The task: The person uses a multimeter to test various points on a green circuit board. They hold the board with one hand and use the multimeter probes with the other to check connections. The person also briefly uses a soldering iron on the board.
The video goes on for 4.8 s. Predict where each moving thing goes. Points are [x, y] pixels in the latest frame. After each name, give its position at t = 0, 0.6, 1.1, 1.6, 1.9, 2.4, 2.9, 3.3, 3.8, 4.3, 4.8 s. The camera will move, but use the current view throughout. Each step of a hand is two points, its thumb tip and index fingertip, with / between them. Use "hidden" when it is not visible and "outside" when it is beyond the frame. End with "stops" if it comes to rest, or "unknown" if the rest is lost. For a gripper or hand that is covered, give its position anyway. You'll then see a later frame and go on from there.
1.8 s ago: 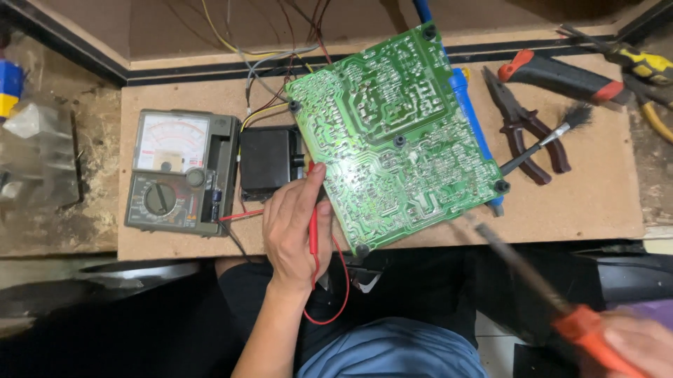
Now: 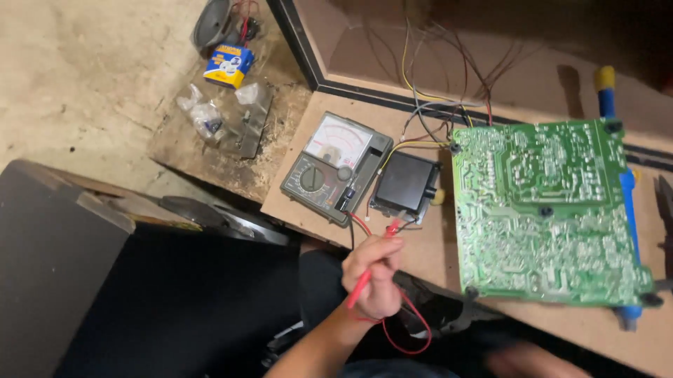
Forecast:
red multimeter probe: [371, 268] [341, 279] [358, 257] [367, 242] [411, 202] [438, 208] [437, 209] [438, 211] [443, 218] stops
black multimeter probe: hidden hidden hidden outside [634, 219] [564, 222] [548, 221] [551, 223] [556, 217] [547, 216] [548, 218]
left hand: [380, 262]/[397, 243] [349, 288]/[377, 261] [368, 260]/[380, 235] [370, 251]/[379, 209] [441, 198]/[445, 178] [464, 208]/[472, 195] [464, 206]/[473, 197] [463, 210]/[472, 200] [469, 217]/[478, 203] [469, 214]/[479, 201] [468, 211]/[478, 202]
right hand: [471, 352]/[461, 338] [352, 290]/[347, 272] [474, 368]/[475, 355] outside [577, 185]/[564, 189] [527, 217]/[525, 201] [516, 220]/[516, 209] [519, 218]/[521, 209] [523, 214]/[519, 193] [515, 218]/[512, 197] [517, 218]/[512, 200]

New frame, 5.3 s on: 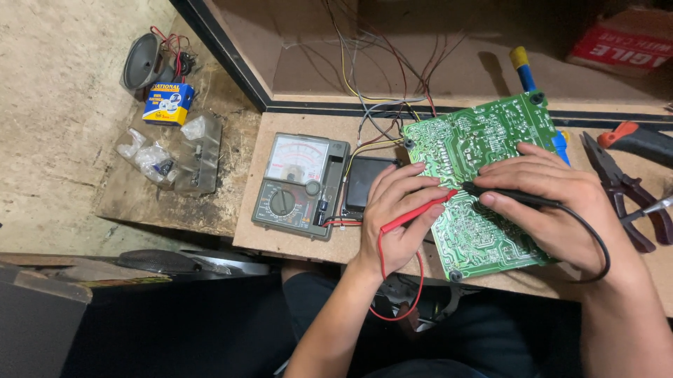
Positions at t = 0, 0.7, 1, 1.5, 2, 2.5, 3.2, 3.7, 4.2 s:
red multimeter probe: [417, 211] [413, 213] [403, 208] [396, 210] [397, 212] [402, 217] [400, 217] [399, 213] [391, 209]
black multimeter probe: [510, 195] [514, 196] [506, 202] [501, 204] [501, 204] [493, 206] [518, 182] [497, 197] [497, 216]
left hand: [441, 205]/[445, 193] [437, 207]/[441, 193] [426, 202]/[430, 188] [419, 204]/[425, 193] [418, 207]/[427, 195] [425, 211]/[431, 201] [424, 212]/[430, 201] [418, 209]/[427, 198] [411, 202]/[420, 188]
right hand: [483, 203]/[478, 189] [488, 200]/[482, 182] [482, 210]/[474, 195] [477, 216]/[466, 198] [476, 215]/[466, 195] [471, 217]/[455, 196] [490, 180]/[486, 160] [464, 200]/[461, 198] [459, 214]/[457, 209]

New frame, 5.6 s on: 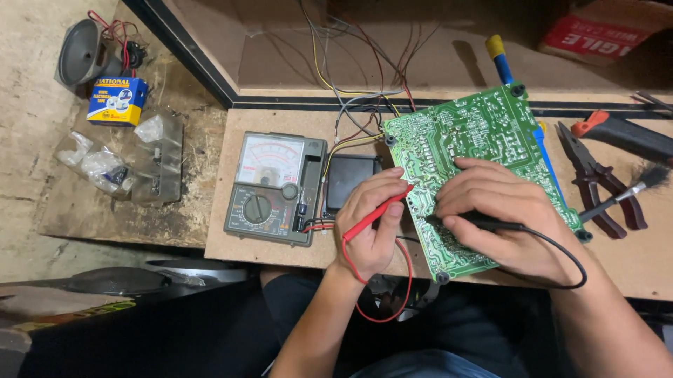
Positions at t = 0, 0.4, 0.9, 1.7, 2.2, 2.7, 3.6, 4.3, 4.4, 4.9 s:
right hand: [442, 223]/[443, 225] [446, 219]/[447, 224] [441, 220]/[435, 212] [445, 223]/[446, 227] [446, 221]/[448, 226] [448, 222]/[450, 229] [443, 225]/[442, 226] [446, 229]/[442, 228] [445, 233]/[437, 232] [446, 233]/[438, 226]

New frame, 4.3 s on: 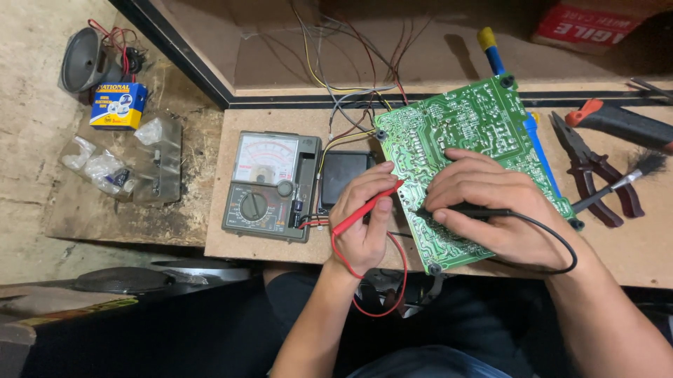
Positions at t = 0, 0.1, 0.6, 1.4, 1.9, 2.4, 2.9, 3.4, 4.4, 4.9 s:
red multimeter probe: [366, 208] [366, 208] [368, 208] [367, 208] [367, 207] [368, 205] [368, 206] [369, 205] [355, 217] [359, 216]
left hand: [385, 200]/[394, 183] [385, 200]/[394, 184] [387, 199]/[395, 183] [385, 201]/[393, 183] [386, 199]/[395, 182] [388, 199]/[396, 181] [386, 198]/[395, 182] [388, 200]/[396, 181] [375, 210]/[382, 201] [381, 210]/[388, 202]

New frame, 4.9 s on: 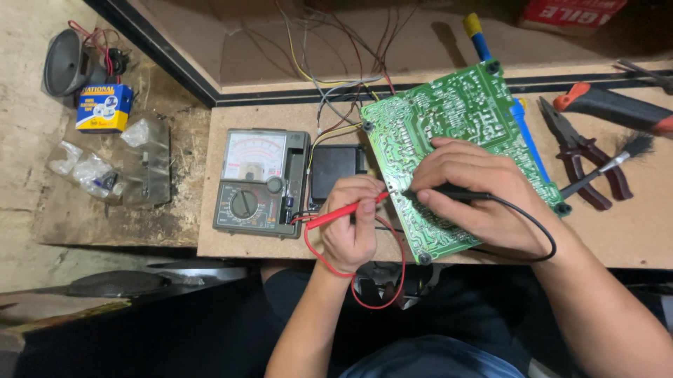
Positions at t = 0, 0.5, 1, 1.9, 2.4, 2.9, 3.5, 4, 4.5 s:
red multimeter probe: [346, 210] [346, 205] [358, 207] [359, 201] [355, 200] stops
black multimeter probe: [447, 194] [569, 178] [510, 186] [508, 189] [509, 191] [512, 187] [517, 197] [513, 198] [512, 201]
left hand: [367, 203]/[374, 195] [364, 196]/[369, 180] [377, 200]/[383, 180] [378, 193]/[381, 177] [374, 192]/[380, 176] stops
right hand: [417, 196]/[418, 198] [537, 184]/[546, 157] [482, 191]/[476, 174] [483, 191]/[473, 180] [486, 194]/[470, 187] [493, 188]/[475, 180] [482, 201]/[479, 197] [481, 201]/[476, 198] [481, 207]/[473, 204]

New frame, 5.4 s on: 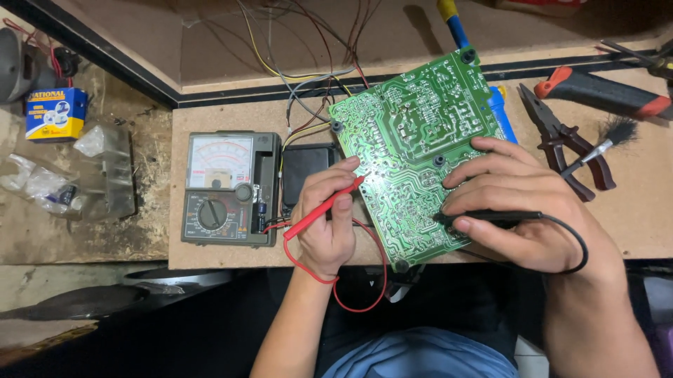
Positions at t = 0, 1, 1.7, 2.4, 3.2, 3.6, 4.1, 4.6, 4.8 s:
red multimeter probe: [323, 208] [324, 207] [323, 209] [325, 208] [343, 257] [361, 270] [367, 269] stops
black multimeter probe: [488, 216] [475, 252] [485, 252] [477, 259] [479, 257] [478, 259] [476, 257] [474, 261] [472, 264]
left hand: [341, 200]/[347, 181] [343, 199]/[348, 179] [343, 199]/[348, 181] [343, 200]/[348, 181] [373, 246]/[379, 230] [391, 260]/[396, 242] [396, 258]/[399, 243] [399, 258]/[405, 245] [401, 259]/[404, 247]
right hand: [454, 220]/[450, 218] [443, 242]/[439, 239] [449, 240]/[444, 237] [444, 250]/[436, 247] [444, 249]/[441, 249] [443, 251]/[440, 247] [441, 248]/[436, 247] stops

